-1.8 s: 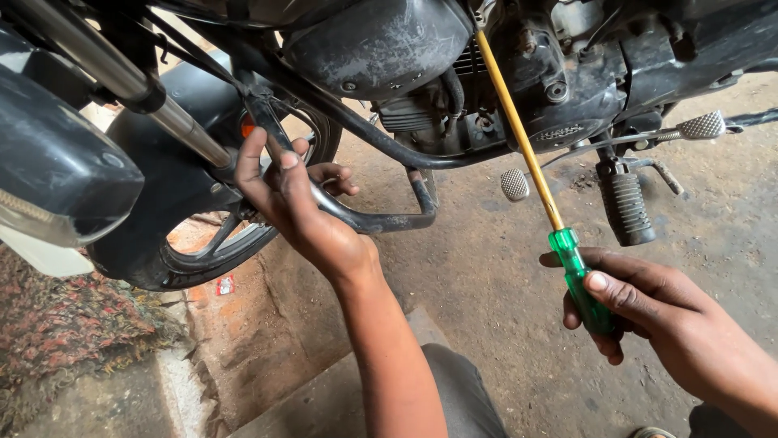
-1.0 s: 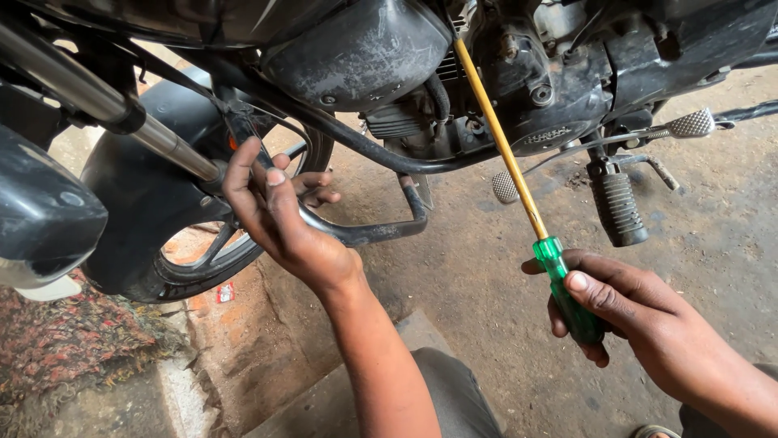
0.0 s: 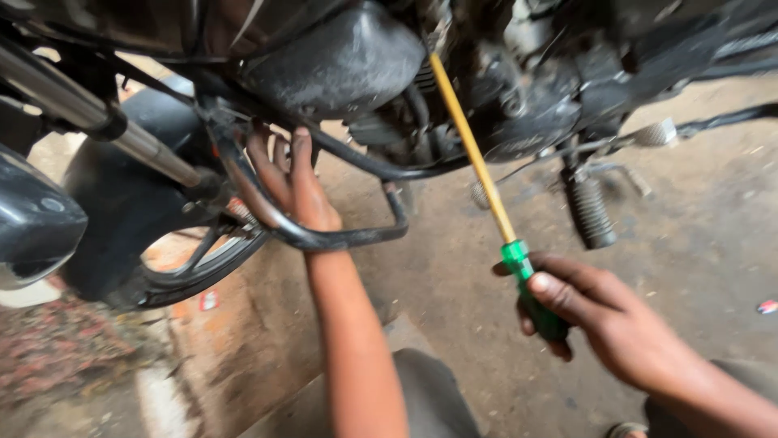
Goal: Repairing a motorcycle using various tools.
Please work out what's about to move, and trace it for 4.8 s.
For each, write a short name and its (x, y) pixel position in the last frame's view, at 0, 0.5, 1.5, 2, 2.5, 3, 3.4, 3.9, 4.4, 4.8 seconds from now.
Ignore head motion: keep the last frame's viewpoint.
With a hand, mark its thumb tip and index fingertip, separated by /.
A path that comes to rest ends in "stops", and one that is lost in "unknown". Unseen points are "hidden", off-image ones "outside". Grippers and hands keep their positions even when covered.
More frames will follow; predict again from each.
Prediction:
left hand: (293, 136)/(248, 126) (299, 108)/(278, 95) (298, 112)/(281, 96) (297, 110)/(280, 97) (299, 112)/(281, 99) (303, 113)/(282, 100) (307, 114)/(286, 101) (308, 111)/(291, 99) stops
right hand: (534, 277)/(507, 269) (528, 272)/(491, 268) (530, 267)/(493, 275) (537, 273)/(495, 274) (533, 272)/(493, 274) stops

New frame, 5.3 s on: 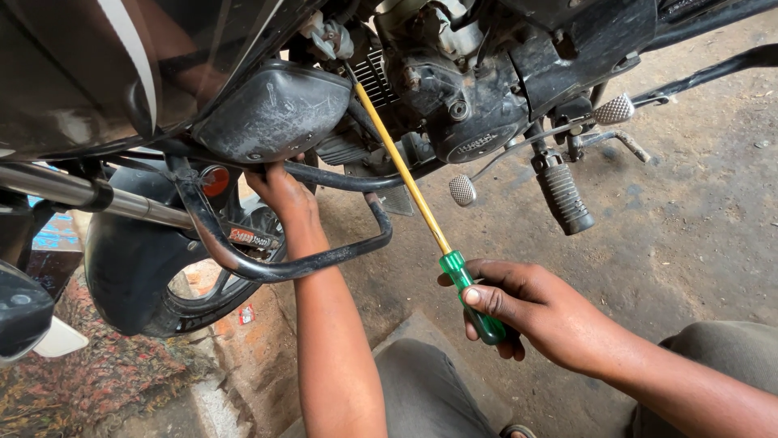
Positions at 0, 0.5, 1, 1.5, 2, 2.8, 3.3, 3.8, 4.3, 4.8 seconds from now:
long yellow screwdriver with green handle: (422, 203) (420, 204) (421, 205) (422, 204) (420, 204) (420, 202) (421, 203) (426, 200) (505, 179) outside
left hand: (280, 147)/(263, 140) (280, 146)/(261, 139) (280, 145)/(262, 139) (277, 144)/(262, 138) (278, 144)/(257, 142) (279, 144)/(254, 142) (280, 143)/(259, 140) (279, 146)/(249, 149) (275, 149)/(234, 150) (296, 171)/(265, 150)
right hand: (463, 287)/(445, 281) (463, 287)/(446, 281) (462, 288)/(445, 282) (463, 288)/(446, 279) (466, 292)/(444, 279) (462, 288)/(443, 279) (464, 291)/(443, 282) (462, 280)/(452, 261) (589, 285)/(549, 235) outside

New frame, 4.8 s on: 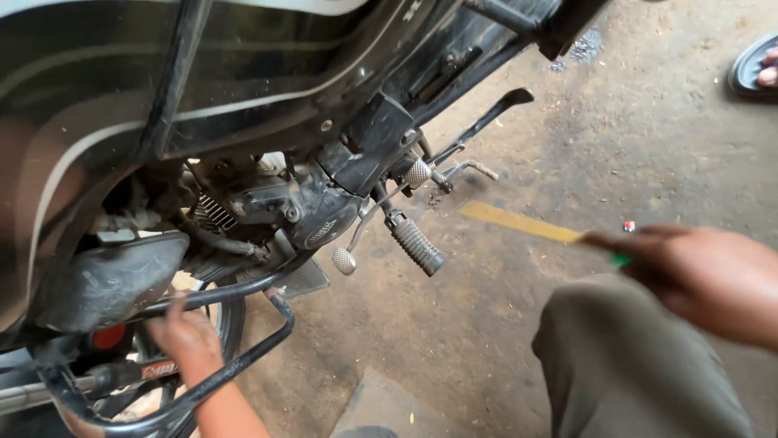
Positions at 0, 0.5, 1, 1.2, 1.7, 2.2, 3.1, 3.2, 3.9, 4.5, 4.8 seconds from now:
long yellow screwdriver with green handle: (554, 232) (599, 149) (558, 144) (551, 152) (487, 138) (514, 155) (537, 150) (510, 149) (475, 151) (568, 124) (530, 138)
left hand: (181, 295)/(147, 285) (289, 351)/(300, 342) (489, 199)/(489, 180) (469, 235)/(463, 225) (460, 234)/(456, 229) (462, 233)/(455, 238) (461, 229)/(454, 239) (461, 230)/(456, 237) (458, 244)/(450, 247) (461, 238)/(453, 248) (461, 234)/(453, 244)
right hand: (624, 280)/(568, 233) (647, 189)/(634, 168) (594, 177)/(578, 159) (573, 181)/(558, 164) (496, 147)/(492, 127) (525, 162)/(519, 146) (541, 170)/(543, 142) (510, 173)/(518, 146) (472, 165)/(490, 144) (591, 137)/(584, 127) (535, 159)/(525, 159)

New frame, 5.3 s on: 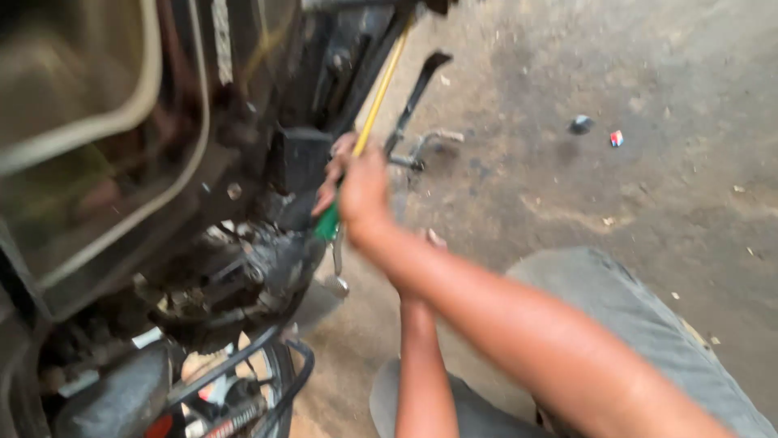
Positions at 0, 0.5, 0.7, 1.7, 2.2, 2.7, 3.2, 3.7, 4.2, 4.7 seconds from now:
long yellow screwdriver with green handle: (366, 130) (491, 69) (492, 67) (504, 97) (497, 100) stops
small round black cap: (581, 124) (742, 183) stops
left hand: (427, 238)/(425, 250) (428, 236)/(425, 248) (430, 239)/(426, 250) (434, 239)/(432, 248) (435, 233)/(435, 238) (434, 232)/(433, 238) (433, 237)/(432, 241) (426, 239)/(425, 252) (423, 234)/(422, 242) (427, 219)/(426, 233)
right hand: (346, 145)/(344, 139) (473, 93)/(475, 91) (472, 97)/(483, 94) (493, 142)/(507, 131) (468, 118)/(467, 118) (429, 106)/(428, 95) (416, 157)/(417, 126) (521, 164)/(522, 146) (442, 80)/(423, 40) outside/(422, 23)

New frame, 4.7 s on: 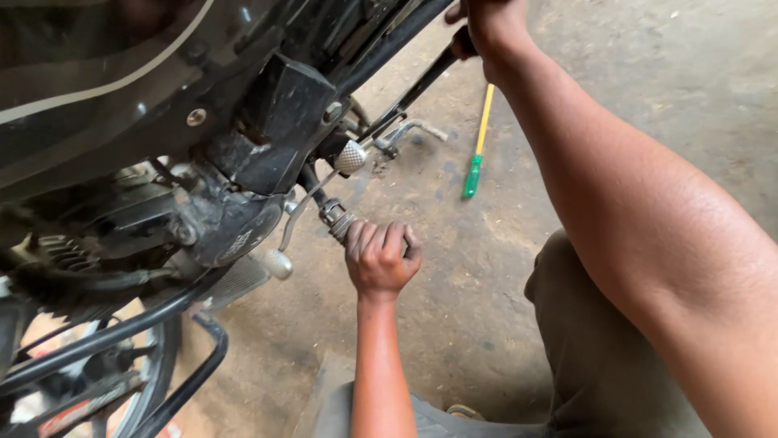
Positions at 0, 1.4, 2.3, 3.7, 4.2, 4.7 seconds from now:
right hand: outside/(458, 3) outside (423, 7)/outside (474, 132)/(474, 98) unknown

